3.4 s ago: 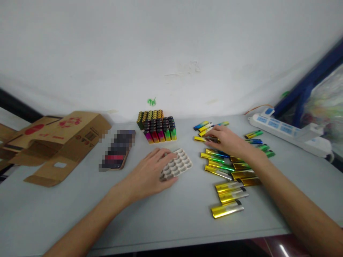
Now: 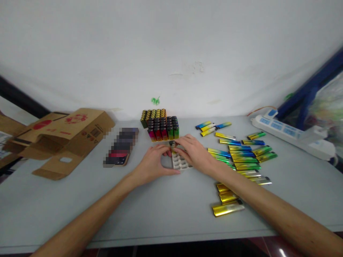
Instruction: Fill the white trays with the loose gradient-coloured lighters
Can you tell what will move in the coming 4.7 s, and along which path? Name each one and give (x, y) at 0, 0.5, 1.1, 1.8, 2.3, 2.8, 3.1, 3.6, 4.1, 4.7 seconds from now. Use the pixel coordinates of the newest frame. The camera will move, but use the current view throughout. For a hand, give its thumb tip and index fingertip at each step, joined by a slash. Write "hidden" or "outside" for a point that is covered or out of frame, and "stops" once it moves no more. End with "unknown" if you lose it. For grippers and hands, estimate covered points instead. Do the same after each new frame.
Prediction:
blue-gold gradient lighter: (203, 125) (199, 127) (197, 136) (203, 138) (205, 140) (188, 145) (179, 148) (174, 148) (175, 147) (171, 147)
left hand: (179, 173)/(170, 158) (179, 173)/(171, 158) (180, 172)/(171, 157) (180, 168)/(171, 155) (180, 168)/(170, 156) (180, 168)/(171, 155) (180, 168)/(175, 151) (180, 169)/(174, 154) (181, 169)/(172, 156) (178, 167)/(169, 154)
right hand: (174, 149)/(172, 147) (201, 133)/(197, 126) (195, 138)/(194, 135) (192, 135)/(201, 148) (195, 139)/(204, 149) (185, 145)/(181, 144) (179, 152)/(175, 145) (176, 154)/(176, 148) (178, 151)/(177, 147) (218, 152)/(219, 150)

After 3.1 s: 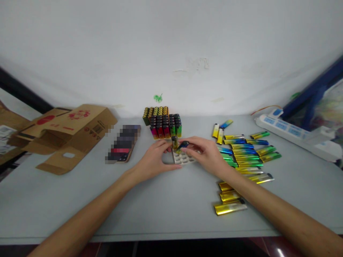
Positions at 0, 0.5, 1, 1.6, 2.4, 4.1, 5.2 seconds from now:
blue-gold gradient lighter: (182, 146) (177, 146) (177, 145) (174, 143) stops
blue-gold gradient lighter: (234, 141) (234, 141) (234, 141) (231, 145) (206, 143) (205, 138) (176, 149)
right hand: (181, 150)/(177, 143) (178, 151)/(178, 146) (180, 149)/(179, 145) (220, 151)/(221, 149) (200, 144)/(203, 145) (197, 137)/(196, 139) (176, 152)/(175, 146)

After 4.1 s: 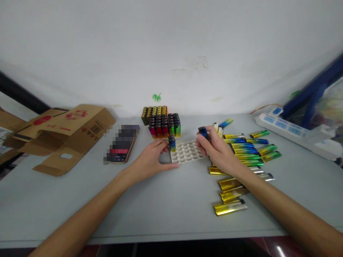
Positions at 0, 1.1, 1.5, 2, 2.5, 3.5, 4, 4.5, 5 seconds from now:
blue-gold gradient lighter: (204, 138) (173, 149) stops
blue-gold gradient lighter: (226, 123) (226, 123) (226, 123) (225, 124) (228, 124) (211, 138) (200, 134) (180, 151) (176, 151)
right hand: (196, 137)/(195, 139) (175, 152)/(174, 145) (177, 152)/(179, 150) (230, 125)/(221, 120) (227, 127)/(224, 125) (200, 135)/(211, 148) (195, 136)/(194, 135) (180, 155)/(177, 150) (176, 156)/(174, 151)

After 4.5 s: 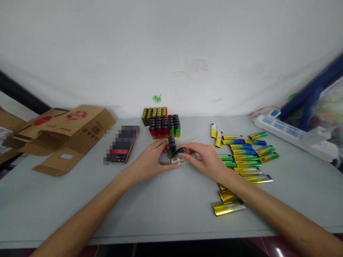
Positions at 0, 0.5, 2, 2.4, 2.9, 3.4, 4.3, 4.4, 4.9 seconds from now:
blue-gold gradient lighter: (241, 146) (241, 146) (232, 141) (225, 136) (207, 140) (209, 141) (189, 150) (185, 154) (179, 156)
right hand: (180, 155)/(177, 151) (176, 156)/(174, 152) (236, 144)/(235, 141) (230, 137)/(229, 134) (202, 133)/(201, 138) (195, 138)/(206, 151) (187, 149)/(184, 145) (183, 155)/(180, 150) (179, 160)/(175, 153)

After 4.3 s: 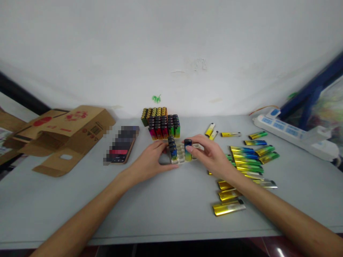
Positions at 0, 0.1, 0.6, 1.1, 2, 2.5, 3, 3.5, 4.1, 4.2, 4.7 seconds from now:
white slotted plastic tray: (185, 153) (187, 153) (187, 152) (186, 153) (187, 152) (187, 152) (187, 152) (187, 153) (187, 155) (189, 157) (189, 160)
blue-gold gradient lighter: (188, 150) (184, 154) (178, 156) (175, 156) (173, 161) stops
blue-gold gradient lighter: (242, 149) (242, 149) (242, 149) (242, 149) (234, 137) (212, 134) (206, 134) (209, 141) (194, 140) (191, 143) (183, 145)
left hand: (179, 165)/(172, 152) (178, 166)/(172, 151) (179, 166)/(172, 152) (178, 165)/(173, 149) (178, 165)/(171, 153) (178, 166)/(172, 151) (179, 166)/(174, 149) (177, 167)/(172, 150) (178, 169)/(172, 154) (179, 171)/(172, 156) (180, 174)/(173, 157)
right hand: (186, 149)/(183, 145) (183, 155)/(180, 150) (179, 160)/(175, 153) (179, 161)/(180, 155) (238, 142)/(240, 142) (211, 130)/(211, 130) (201, 132)/(200, 138) (197, 140)/(208, 151) (192, 140)/(190, 138) (188, 145)/(187, 141) (184, 148)/(180, 145)

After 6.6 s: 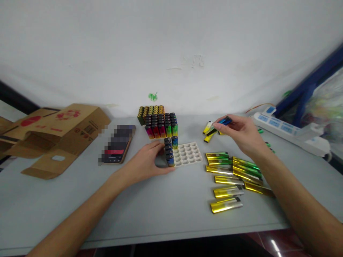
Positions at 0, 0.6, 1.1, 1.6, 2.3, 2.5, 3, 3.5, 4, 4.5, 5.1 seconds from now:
blue-gold gradient lighter: (219, 126) (209, 129) (210, 141) (194, 141) (182, 145) (179, 145) stops
blue-gold gradient lighter: (252, 140) (252, 140) (252, 140) (252, 140) (252, 140) (252, 140) (252, 140) (252, 139) (244, 133) (220, 143) (206, 139)
right hand: (212, 126)/(213, 127) (201, 127)/(206, 141) (198, 140)/(210, 151) (189, 142)/(188, 143) (181, 148)/(177, 144) (180, 148)/(175, 144) (183, 149)/(184, 140) (255, 138)/(251, 137) (252, 135)/(250, 135) (223, 133)/(216, 135) (203, 129)/(198, 139)

